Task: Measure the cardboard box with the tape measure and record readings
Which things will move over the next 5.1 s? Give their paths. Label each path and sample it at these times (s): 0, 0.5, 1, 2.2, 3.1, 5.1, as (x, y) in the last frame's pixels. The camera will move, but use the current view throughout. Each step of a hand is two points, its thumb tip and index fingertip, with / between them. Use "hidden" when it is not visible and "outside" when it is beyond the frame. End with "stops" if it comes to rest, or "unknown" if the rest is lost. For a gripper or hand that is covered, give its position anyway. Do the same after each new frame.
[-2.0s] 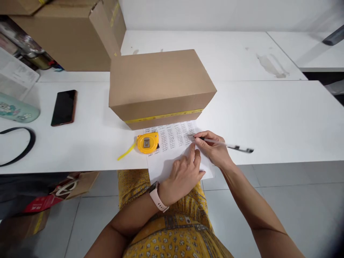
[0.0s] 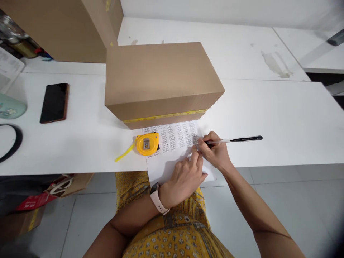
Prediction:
black and clear pen: (228, 140) (231, 141) (229, 139) (230, 138) (231, 138) (220, 145)
left hand: (204, 173)/(199, 154) (204, 173)/(198, 154) (203, 173)/(198, 154) (203, 173)/(198, 155) (203, 173)/(199, 154) outside/(185, 214)
right hand: (198, 139)/(205, 145) (200, 139)/(206, 145) (200, 140)/(206, 145) (200, 140)/(207, 144) (202, 139)/(209, 144) (233, 131)/(229, 123)

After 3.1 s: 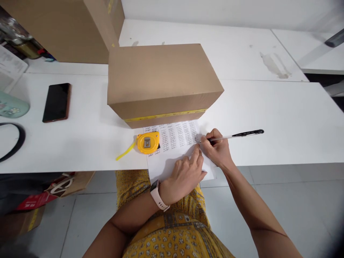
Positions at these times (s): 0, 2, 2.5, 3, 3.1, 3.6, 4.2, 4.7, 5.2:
yellow tape measure: (148, 143) (148, 143) (148, 143) (148, 143) (148, 143) (159, 152) (137, 95) (56, 79) (77, 76)
black and clear pen: (230, 136) (220, 144) stops
left hand: (203, 172)/(199, 153) (210, 246)/(185, 207) unknown
right hand: (201, 138)/(208, 143) (233, 131)/(228, 122) (230, 130)/(225, 128) (232, 132)/(226, 127) (232, 132)/(227, 127) (230, 132)/(224, 127) (208, 73)/(209, 106) (205, 55)/(207, 72) (198, 58)/(191, 76)

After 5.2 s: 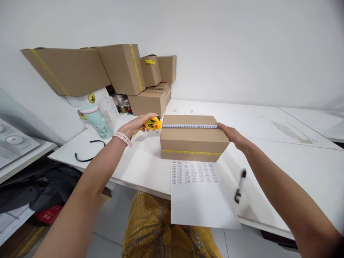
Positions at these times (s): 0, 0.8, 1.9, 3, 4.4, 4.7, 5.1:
yellow tape measure: (153, 123) (153, 122) (209, 173) (160, 133) (195, 174) (189, 174) (190, 175)
cardboard box with yellow tape: (192, 138) (192, 138) (192, 138) (195, 129) (194, 120) stops
left hand: (158, 115)/(158, 123) (158, 114)/(158, 120) (216, 155)/(216, 162) (164, 127)/(163, 126) (204, 175)/(198, 170) (196, 176)/(194, 169) (197, 178)/(194, 170)
right hand: (217, 123)/(213, 131) (217, 123)/(215, 131) (195, 114)/(198, 118) (218, 108)/(219, 117) (212, 105)/(201, 103) stops

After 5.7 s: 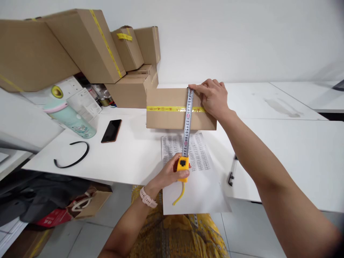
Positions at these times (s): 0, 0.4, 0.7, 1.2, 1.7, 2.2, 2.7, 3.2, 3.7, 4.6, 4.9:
yellow tape measure: (183, 168) (183, 167) (172, 185) (172, 228) (176, 214) (163, 101) (195, 98) stops
cardboard box with yellow tape: (181, 109) (180, 109) (180, 115) (181, 120) (181, 120) (181, 120) (181, 120) (191, 113) (194, 108) stops
black and clear pen: (233, 171) (233, 171) (233, 171) (233, 171) (233, 171) (233, 171) (238, 166) (254, 173) (262, 176) (216, 147) (216, 147)
white record sheet: (193, 173) (193, 173) (193, 173) (193, 173) (193, 173) (193, 173) (193, 173) (204, 164) (220, 156) (217, 147) (217, 147)
left hand: (191, 172)/(188, 162) (191, 173)/(187, 163) (175, 196)/(179, 174) (178, 257)/(181, 219) (183, 237)/(173, 181) (167, 117)/(166, 95) (165, 159)/(159, 143) (190, 168)/(181, 148) (206, 156)/(197, 139) (204, 197)/(203, 169) (203, 196)/(203, 169)
right hand: (197, 89)/(190, 86) (196, 88)/(191, 85) (197, 95)/(194, 90) (242, 123)/(216, 121) (201, 189)/(190, 183) (227, 160)/(228, 152) (237, 163)/(240, 155) (259, 169)/(256, 161) (252, 161)/(246, 160) (199, 151)/(202, 155) (199, 152)/(204, 158)

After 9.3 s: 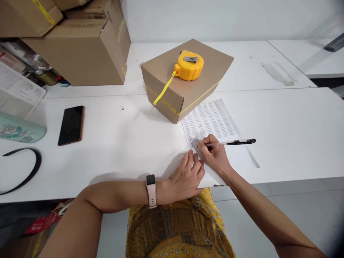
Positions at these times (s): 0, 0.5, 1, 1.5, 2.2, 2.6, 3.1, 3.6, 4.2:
yellow tape measure: (190, 65) (190, 65) (190, 65) (190, 65) (190, 65) (190, 65) (190, 65) (183, 74) (205, 96)
cardboard box with yellow tape: (186, 80) (186, 80) (186, 80) (186, 80) (186, 80) (186, 80) (186, 80) (186, 88) (203, 104)
black and clear pen: (226, 143) (227, 143) (226, 143) (234, 143) (258, 139) stops
left hand: (203, 190)/(201, 161) (203, 190)/(201, 160) (203, 189)/(201, 161) (204, 190)/(201, 161) (198, 194)/(198, 167) (174, 120)/(164, 101) (188, 101)/(179, 59) (180, 98)/(179, 57) (205, 114)/(204, 80)
right hand: (199, 143)/(204, 148) (199, 143)/(205, 148) (199, 142)/(205, 148) (203, 139)/(208, 146) (262, 135)/(256, 120) (263, 130)/(256, 123) (265, 129)/(260, 122) (230, 77)/(226, 73) (243, 122)/(244, 104)

